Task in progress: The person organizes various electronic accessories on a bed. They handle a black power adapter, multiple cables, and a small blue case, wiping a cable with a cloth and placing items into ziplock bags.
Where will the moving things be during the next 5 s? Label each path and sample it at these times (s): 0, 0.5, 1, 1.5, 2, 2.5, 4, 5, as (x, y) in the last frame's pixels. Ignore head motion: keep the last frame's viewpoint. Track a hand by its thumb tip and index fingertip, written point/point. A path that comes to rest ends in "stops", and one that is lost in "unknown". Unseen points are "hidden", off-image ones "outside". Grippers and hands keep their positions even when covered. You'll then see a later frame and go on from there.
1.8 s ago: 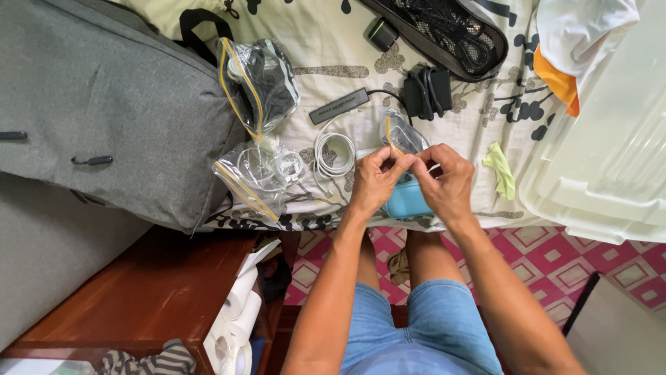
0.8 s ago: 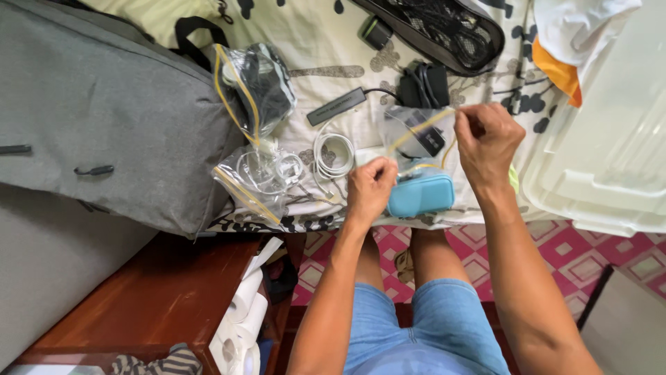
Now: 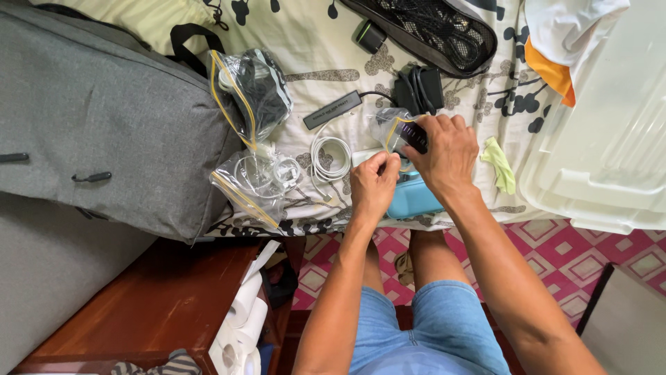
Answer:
clear ziplock bag with yellow seal: (393, 131) (396, 124) (400, 141) (409, 142) (399, 123) (452, 149) (350, 146) (350, 146)
white box-shaped charger with black end: (414, 135) (401, 147) (470, 145) (483, 128) stops
black power cable: hidden hidden (408, 136) (408, 136) (425, 139) (443, 141) (493, 144) (532, 162)
white and orange cloth: (566, 42) (566, 42) (566, 42) (566, 42) (566, 42) (566, 42) (566, 42) (547, 43)
left hand: (396, 154)/(394, 170) (386, 155)/(390, 120) (382, 156)/(385, 120) (389, 161)/(393, 124) (393, 164)/(396, 126) (431, 168)/(434, 149) (450, 188)/(446, 161) (479, 199)/(466, 183)
right hand: (406, 150)/(420, 120) (395, 158)/(409, 135) (489, 160)/(484, 147) (486, 142)/(487, 135) (394, 127)/(399, 121) (464, 172)/(465, 160) (509, 174)/(506, 167) (524, 61)/(527, 58)

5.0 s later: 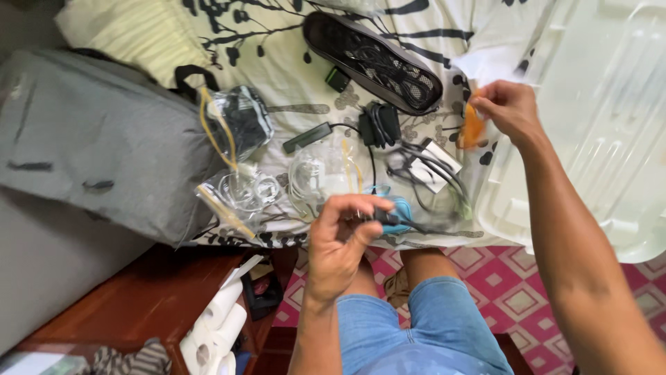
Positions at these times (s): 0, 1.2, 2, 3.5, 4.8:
black power cable: (421, 187) (282, 278) (257, 306) hidden (263, 285)
white and orange cloth: (483, 89) outside (330, 308) outside (309, 276)
left hand: (383, 215)/(371, 202) (167, 229)/(155, 226) outside/(139, 323) (245, 319)/(147, 329) (279, 327)/(212, 325)
right hand: (475, 101)/(478, 99) (375, 315)/(387, 313) (378, 239)/(351, 246) (237, 315)/(234, 302) (321, 198)/(308, 181)

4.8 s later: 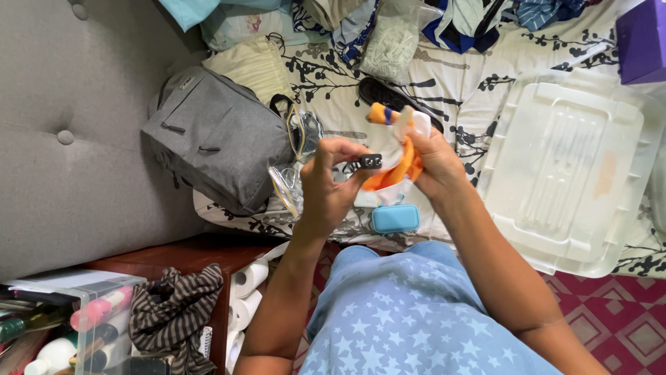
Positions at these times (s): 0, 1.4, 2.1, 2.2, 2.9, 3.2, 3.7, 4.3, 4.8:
black power cable: (364, 162) (338, 168) (367, 169) (357, 168) (368, 145) (372, 129) (378, 128) (375, 145) (378, 150)
white and orange cloth: (395, 154) (397, 198) (420, 151) (429, 138) (468, 190) (419, 185) (428, 181) (427, 179) (410, 189)
left hand: (382, 166)/(355, 147) (277, 100)/(253, 88) (373, 174)/(367, 172) (368, 170)/(362, 170) (326, 144)/(335, 151) (319, 143)/(327, 154) (321, 145)/(327, 156) (330, 148)/(343, 158) (335, 151)/(349, 164)
right hand: (402, 125)/(395, 118) (396, 186)/(400, 181) (478, 120)/(444, 97) (512, 111)/(484, 84) (473, 155)/(455, 148) (426, 158)/(415, 146) (432, 158)/(435, 152) (425, 170)/(438, 166) (412, 155)/(400, 160)

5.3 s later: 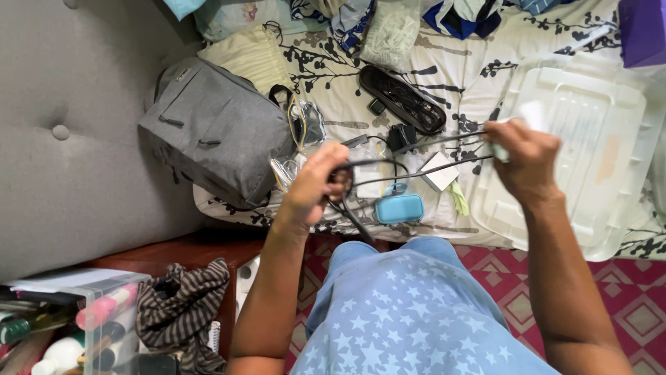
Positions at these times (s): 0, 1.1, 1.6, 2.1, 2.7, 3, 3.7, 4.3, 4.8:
black power cable: (395, 167) (429, 164) (494, 216) (547, 266) (564, 282) (554, 282) (517, 275) (516, 287) (526, 276)
white and orange cloth: (517, 127) (534, 238) (616, 266) (485, 290) (564, 289) (560, 303) (561, 285) (578, 325) (549, 347)
left hand: (341, 147)/(340, 160) (376, 144)/(377, 160) (446, 184)/(446, 203) (494, 234)/(494, 249) (503, 262)/(500, 272) (504, 261)/(496, 267) (482, 263)/(489, 268) (495, 267)/(501, 272) (475, 244)/(481, 249)
right hand: (488, 132)/(488, 132) (581, 231)/(567, 208) outside/(642, 257) (527, 249)/(517, 245) (554, 275)/(551, 277) (550, 284)/(550, 289) (538, 274)/(540, 267) (552, 308)/(543, 298) (513, 334)/(535, 324)

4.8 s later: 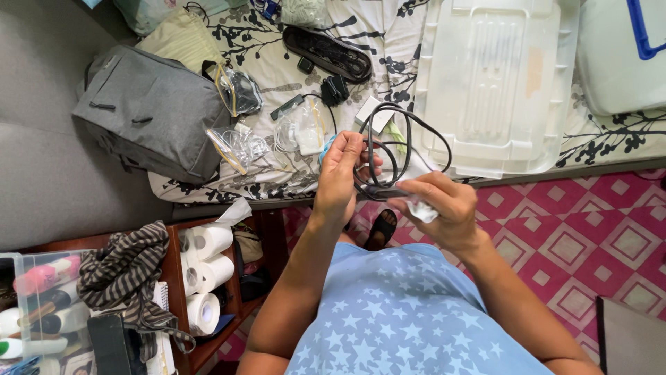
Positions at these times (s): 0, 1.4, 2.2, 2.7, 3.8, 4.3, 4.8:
black power cable: (398, 149) (391, 162) (390, 148) (421, 159) (411, 155) (380, 165) (381, 163)
white and orange cloth: (420, 203) (479, 155) (512, 148) (526, 121) (489, 145) (505, 213) (462, 142)
left hand: (356, 137)/(366, 143) (359, 140)/(374, 146) (353, 137)/(359, 152) (347, 163)/(353, 173) (328, 167)/(334, 176) (345, 158)/(348, 169) (347, 156)/(351, 165)
right hand: (392, 202)/(402, 183) (418, 175)/(412, 147) (432, 145)/(426, 119) (615, 47)/(600, 61) (531, 79)/(531, 81) (494, 140)/(490, 153) (542, 104)/(484, 119)

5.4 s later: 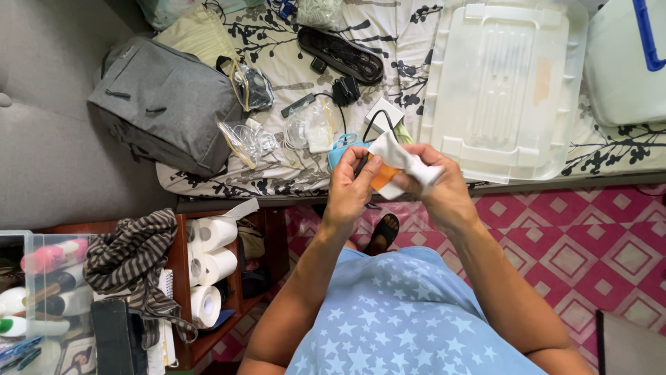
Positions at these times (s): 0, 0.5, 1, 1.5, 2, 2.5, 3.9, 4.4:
black power cable: (375, 130) (374, 129) (387, 130) (409, 176) (404, 172) (393, 147) (438, 167) (474, 62)
white and orange cloth: (401, 165) (419, 168) (403, 172) (410, 140) (425, 127) (391, 162) (467, 67) (418, 104)
left hand: (377, 157)/(377, 159) (374, 164)/(382, 138) (390, 178)/(381, 150) (399, 202)/(387, 187) (395, 197)/(380, 187) (396, 182)/(386, 175) (401, 250)/(396, 270) (413, 152)/(420, 157)
right hand: (401, 174)/(400, 156) (440, 170)/(419, 154) (401, 171)/(396, 161) (433, 121)/(420, 118) (436, 117)/(421, 106) (398, 164)/(389, 163) (490, 51)/(482, 47) (432, 97)/(423, 91)

